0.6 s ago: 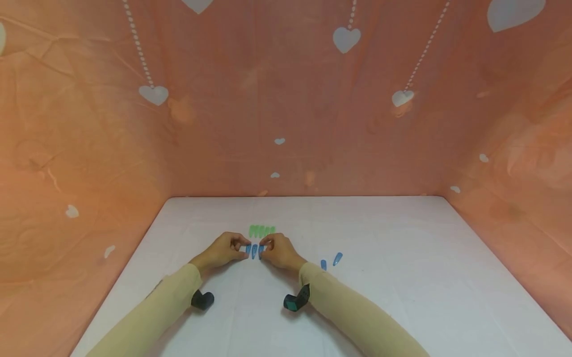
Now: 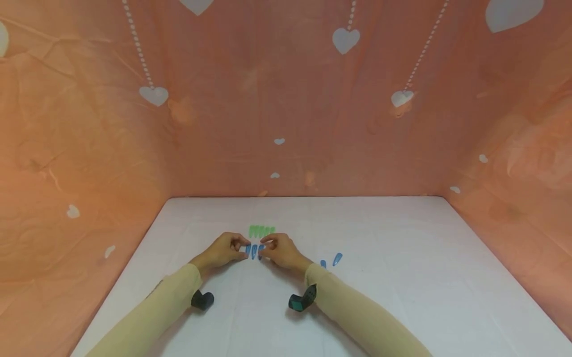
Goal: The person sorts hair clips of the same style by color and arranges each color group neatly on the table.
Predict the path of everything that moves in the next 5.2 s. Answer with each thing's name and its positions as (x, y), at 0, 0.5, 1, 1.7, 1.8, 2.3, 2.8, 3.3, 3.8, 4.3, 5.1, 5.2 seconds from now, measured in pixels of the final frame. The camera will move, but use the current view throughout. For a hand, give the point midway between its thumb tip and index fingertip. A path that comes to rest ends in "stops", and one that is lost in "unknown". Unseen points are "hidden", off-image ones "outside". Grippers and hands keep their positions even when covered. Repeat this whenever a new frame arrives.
blue hair clip: (323, 265) (323, 265) (323, 265) (323, 265) (323, 265) (323, 265) (323, 265) (319, 262) (310, 256) (298, 250) (278, 248) (276, 248)
right hand: (256, 248) (266, 247) (286, 246) (309, 250) (312, 251) (320, 263) (319, 266) (317, 262) (306, 256) (294, 250) (275, 248) (272, 248)

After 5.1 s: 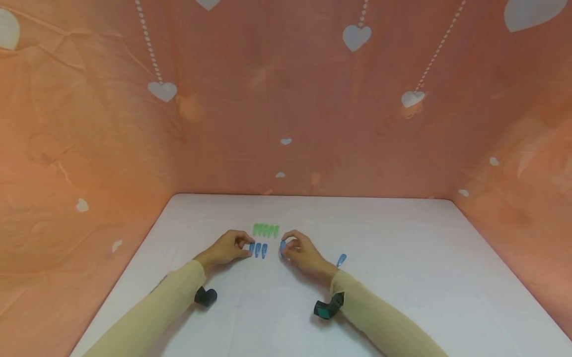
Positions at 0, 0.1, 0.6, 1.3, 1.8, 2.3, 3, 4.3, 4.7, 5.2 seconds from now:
blue hair clip: (283, 248) (281, 247) (273, 246) (272, 251) stops
right hand: (280, 248) (277, 247) (269, 246) (268, 251) (267, 251) (267, 250) (274, 245) (321, 249) (337, 248) (342, 253)

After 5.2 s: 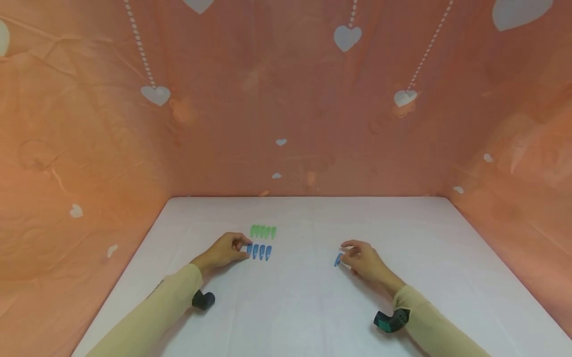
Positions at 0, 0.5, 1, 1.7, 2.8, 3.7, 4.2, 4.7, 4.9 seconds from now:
blue hair clip: (339, 259) (335, 256) (330, 254) (315, 252) (288, 249) (276, 250) stops
right hand: (338, 253) (331, 255) (326, 252) (311, 252) (284, 250) (272, 251) stops

